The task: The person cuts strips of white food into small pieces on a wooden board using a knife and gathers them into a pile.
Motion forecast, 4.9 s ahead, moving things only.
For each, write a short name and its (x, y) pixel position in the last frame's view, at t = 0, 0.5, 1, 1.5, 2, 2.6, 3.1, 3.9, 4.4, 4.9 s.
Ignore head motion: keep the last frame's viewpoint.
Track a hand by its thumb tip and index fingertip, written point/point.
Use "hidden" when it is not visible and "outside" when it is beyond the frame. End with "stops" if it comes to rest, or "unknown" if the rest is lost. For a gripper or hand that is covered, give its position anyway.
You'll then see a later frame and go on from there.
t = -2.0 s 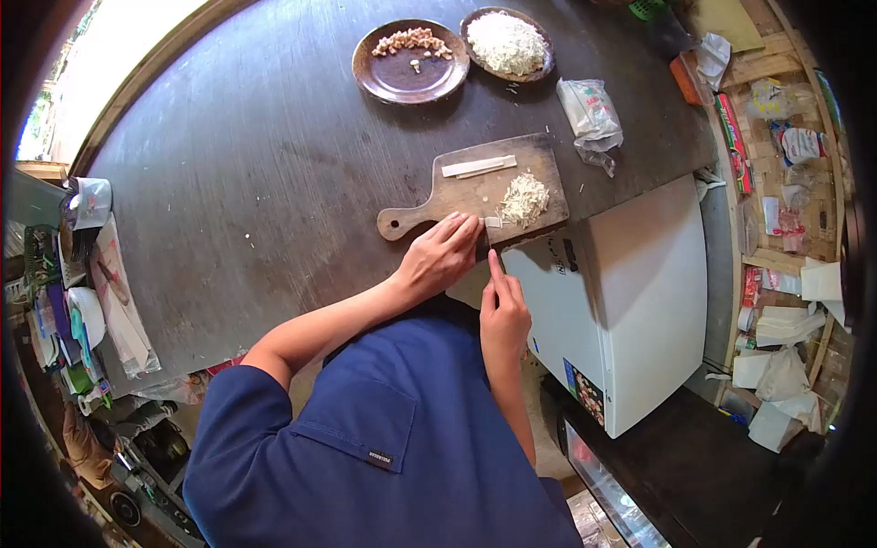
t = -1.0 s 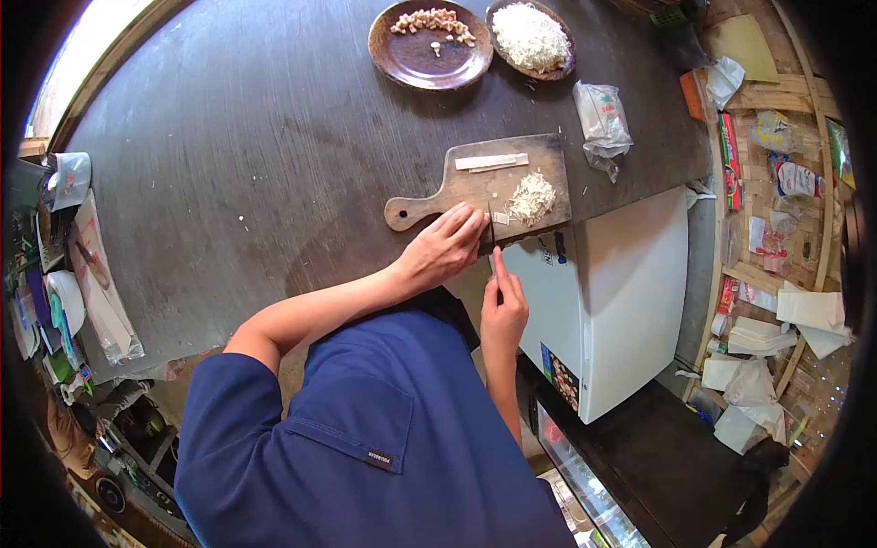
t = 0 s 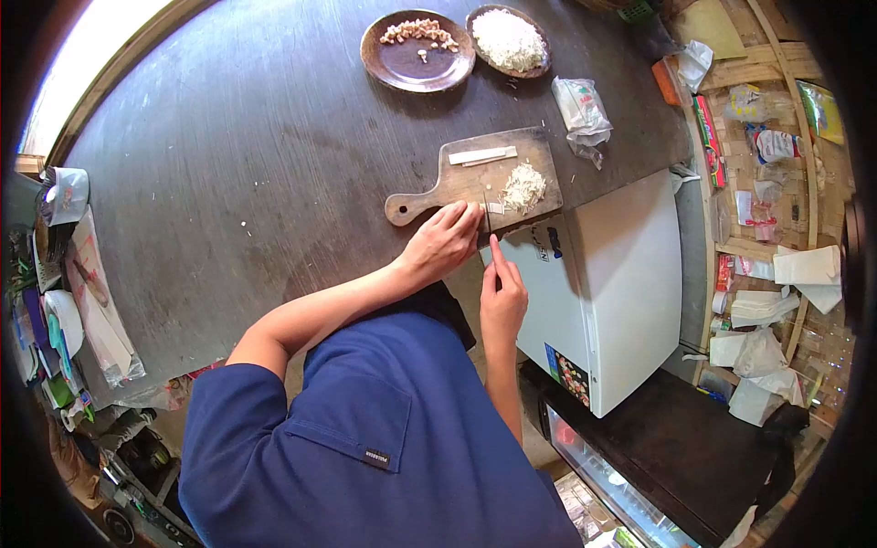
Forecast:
left hand: (472, 238)/(479, 207) (473, 237)/(478, 207) (464, 222)/(478, 207) unknown

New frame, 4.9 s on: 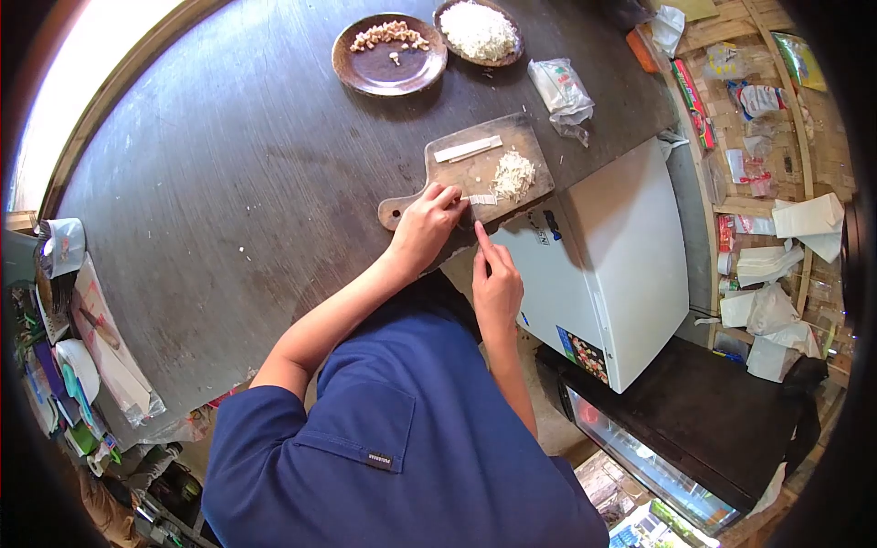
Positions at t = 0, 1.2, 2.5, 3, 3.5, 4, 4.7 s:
small dark-handled knife: (474, 216) (473, 226) (471, 217) (472, 221) (468, 214) (470, 225) (496, 218)
right hand: (479, 251)/(479, 220) (478, 262)/(476, 233) (477, 254)/(477, 223) (476, 256)/(474, 226) (476, 250)/(475, 219) (477, 259)/(476, 229) (507, 248)/(505, 224)

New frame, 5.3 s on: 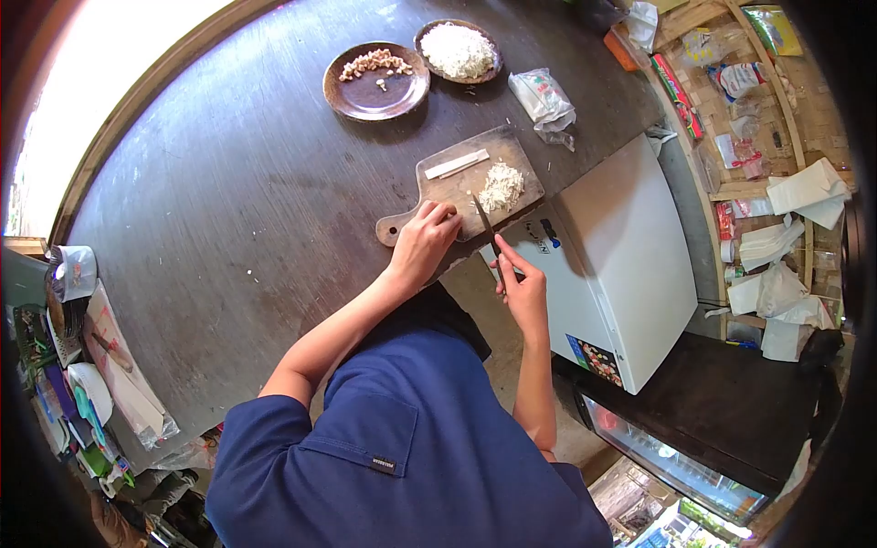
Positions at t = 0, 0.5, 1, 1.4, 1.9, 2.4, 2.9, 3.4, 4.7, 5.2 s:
small dark-handled knife: (489, 229) (495, 247) (489, 239) (485, 239) (480, 242) (479, 240) (482, 234) (477, 230) (478, 241) (476, 242)
white food strip: (454, 215) (469, 206) (460, 218) (456, 215) (460, 212) (458, 212) (457, 211) (457, 212) (464, 211) (464, 213)
left hand: (454, 230)/(458, 219) (470, 229)/(477, 212) (456, 236)/(461, 222) (455, 230)/(463, 217) (458, 226)/(466, 217) (460, 224)/(463, 217) stops
right hand: (500, 257)/(496, 236) (502, 272)/(500, 250) (499, 262)/(495, 240) (495, 267)/(491, 245) (485, 277)/(485, 248) (484, 272)/(482, 245) (488, 265)/(486, 241) (481, 258)/(480, 233) (485, 270)/(484, 245) (482, 271)/(480, 246)

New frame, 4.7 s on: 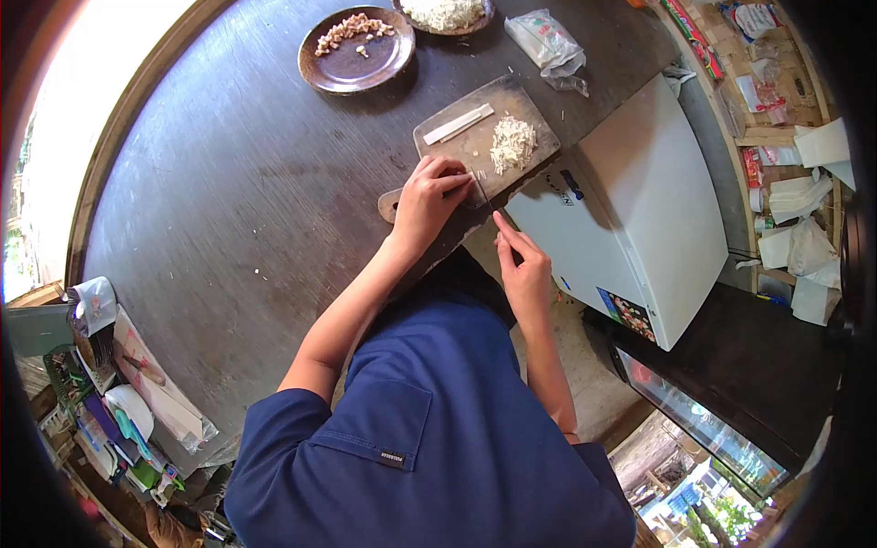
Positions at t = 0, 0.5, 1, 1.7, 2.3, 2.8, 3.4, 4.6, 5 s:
small dark-handled knife: (491, 207) (488, 209) (490, 202) (489, 203) (490, 202) (511, 196) (506, 198) (502, 206) (496, 195)
white food strip: (454, 125) (454, 125) (454, 125) (454, 125) (454, 125) (454, 131) (446, 123) (455, 170) (458, 166)
left hand: (467, 187)/(471, 177) (464, 188)/(470, 175) (465, 186)/(470, 175) (465, 185)/(468, 176) (459, 178)/(461, 164) (438, 141)/(429, 123) (424, 132)/(417, 120) (449, 182)/(453, 163) (465, 189)/(472, 161)
right hand: (502, 238)/(498, 211) (499, 240)/(492, 213) (503, 234)/(498, 208) (499, 234)/(496, 208) (498, 230)/(496, 206) (521, 214)/(515, 192) (515, 216)/(511, 194) (500, 235)/(504, 202) (501, 229)/(500, 199)

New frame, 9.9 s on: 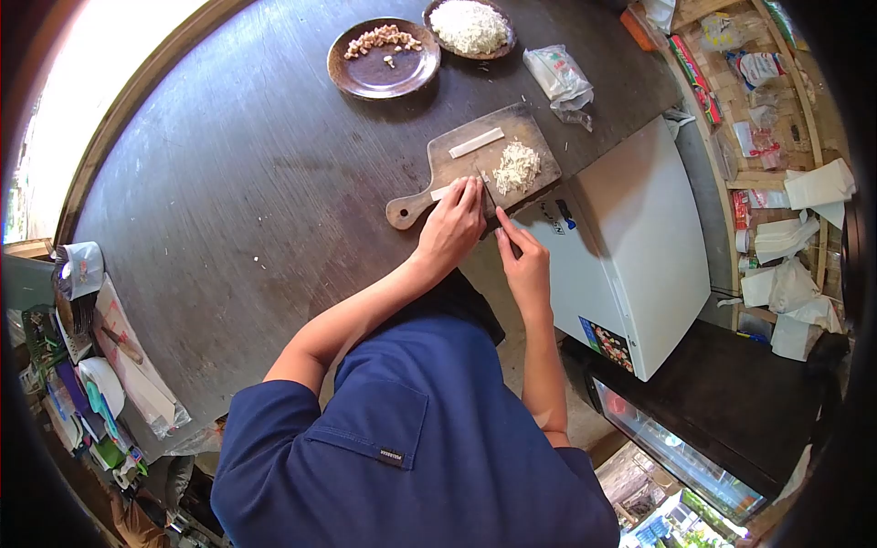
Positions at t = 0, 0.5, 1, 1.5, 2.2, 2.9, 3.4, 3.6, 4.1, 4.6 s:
small dark-handled knife: (495, 204) (495, 207) (496, 213) (497, 214) (504, 212) (500, 207) (513, 211) (510, 216) (508, 213) (504, 210)
white food strip: (455, 188) (455, 188) (455, 187) (461, 188) (469, 188) (468, 187) (474, 192) stops
left hand: (479, 218)/(476, 181) (477, 215)/(475, 181) (476, 213)/(474, 181) (460, 211)/(474, 187) (459, 208)/(484, 184) (461, 210)/(483, 186) (465, 213)/(488, 190) (470, 216)/(488, 190) stops
right hand: (500, 232)/(500, 207) (501, 236)/(501, 210) (500, 240)/(499, 215) (501, 244)/(502, 218) (509, 242)/(510, 217) (503, 242)/(506, 213) (517, 243)/(518, 217) (512, 247)/(514, 222) stops

